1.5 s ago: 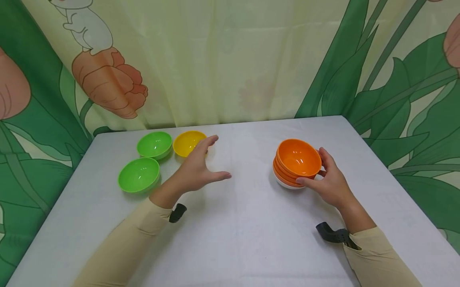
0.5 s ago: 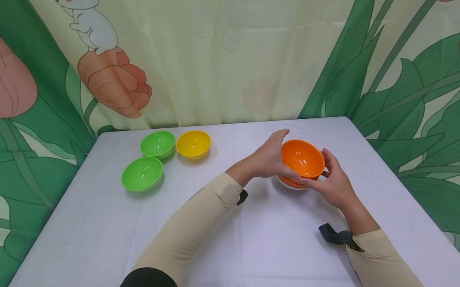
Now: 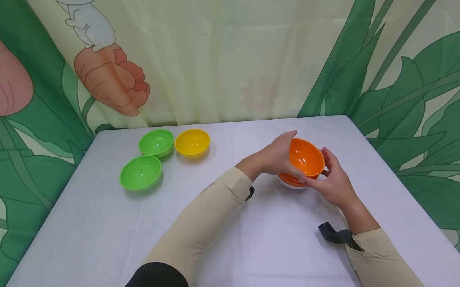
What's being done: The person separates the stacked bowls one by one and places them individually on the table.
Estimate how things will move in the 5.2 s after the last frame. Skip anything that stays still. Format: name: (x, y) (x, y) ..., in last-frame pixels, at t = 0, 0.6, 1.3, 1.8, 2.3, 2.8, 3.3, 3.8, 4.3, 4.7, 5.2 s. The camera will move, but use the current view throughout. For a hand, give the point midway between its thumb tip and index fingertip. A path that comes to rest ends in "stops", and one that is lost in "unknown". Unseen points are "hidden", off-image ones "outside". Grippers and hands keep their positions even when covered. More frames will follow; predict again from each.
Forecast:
orange bowl: (304, 158) (305, 158) (306, 154) (296, 149) (266, 148) (238, 151) (213, 156) (203, 161) (199, 168) (196, 167) (193, 166)
left hand: (306, 153) (307, 156) (305, 152) (293, 146) (265, 147) (237, 150) (211, 154) (201, 159) (197, 165) stops

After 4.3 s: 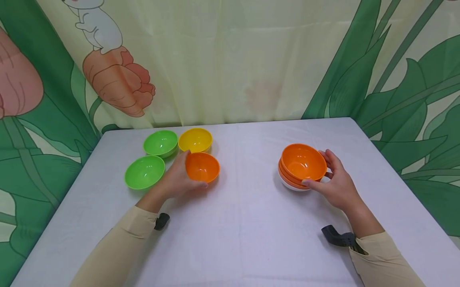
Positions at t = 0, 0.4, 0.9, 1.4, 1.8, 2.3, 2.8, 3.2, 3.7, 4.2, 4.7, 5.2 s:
orange bowl: (202, 168) (199, 168) (196, 167) (193, 167) (190, 166) (187, 166) stops
left hand: (200, 166) (200, 167) (198, 167) (194, 167) (190, 167) (188, 167) (202, 161) (235, 157) (280, 153) (301, 157) (304, 160) (304, 160)

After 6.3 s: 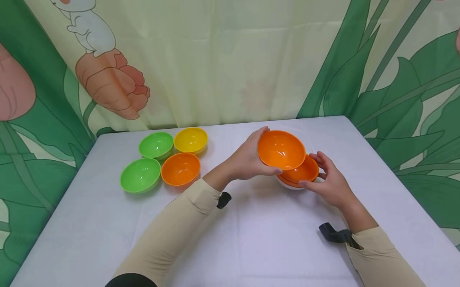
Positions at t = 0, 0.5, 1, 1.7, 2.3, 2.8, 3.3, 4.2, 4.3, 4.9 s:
orange bowl: (282, 151) (255, 153) (228, 156) (196, 162) (175, 170) (159, 179) (143, 192) (131, 211) (130, 213) (126, 218)
left hand: (278, 148) (252, 151) (226, 155) (193, 161) (173, 168) (157, 178) (141, 190) (129, 210) (129, 213) (125, 217)

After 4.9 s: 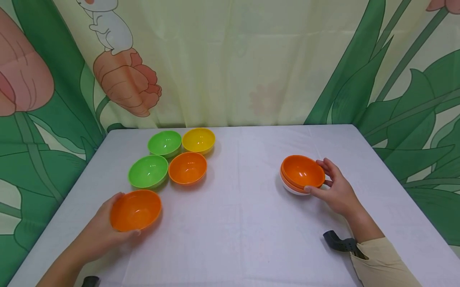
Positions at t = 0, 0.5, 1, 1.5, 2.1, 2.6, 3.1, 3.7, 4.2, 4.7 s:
left hand: (132, 212) (127, 212) (128, 207) (186, 182) (257, 166) (294, 163) (309, 165) (309, 170) stops

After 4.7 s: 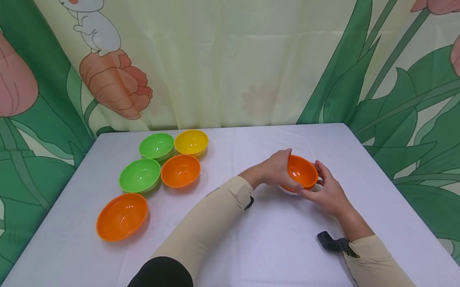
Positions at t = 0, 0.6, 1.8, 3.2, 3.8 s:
orange bowl: (300, 171) (300, 171) (269, 160) (213, 193) (189, 206)
left hand: (301, 169) (301, 168) (266, 157) (211, 189) (189, 202)

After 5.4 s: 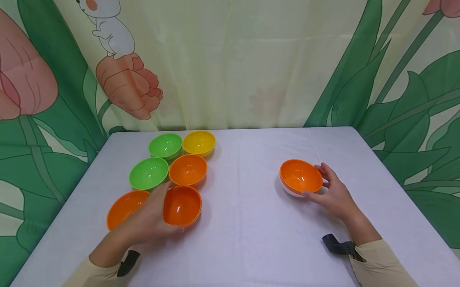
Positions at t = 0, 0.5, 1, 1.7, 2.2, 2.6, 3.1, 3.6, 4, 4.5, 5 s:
orange bowl: (301, 177) (299, 178) (297, 179) (297, 179) (299, 179) (301, 178) (301, 178) (299, 172) (287, 158) (267, 150) (256, 153)
white bowl: (295, 192) (292, 194) (291, 195) (292, 196) (295, 196) (296, 198) (296, 197) (301, 191) (297, 184) (294, 183) (285, 187)
left hand: (181, 204) (205, 193) (248, 173) (283, 166) (294, 172) (302, 178) (302, 179) (300, 171) (287, 156) (267, 148) (255, 150)
right hand: (314, 178) (312, 179) (310, 180) (309, 181) (309, 181) (310, 182) (310, 182) (308, 181) (309, 181) (305, 182) (297, 187)

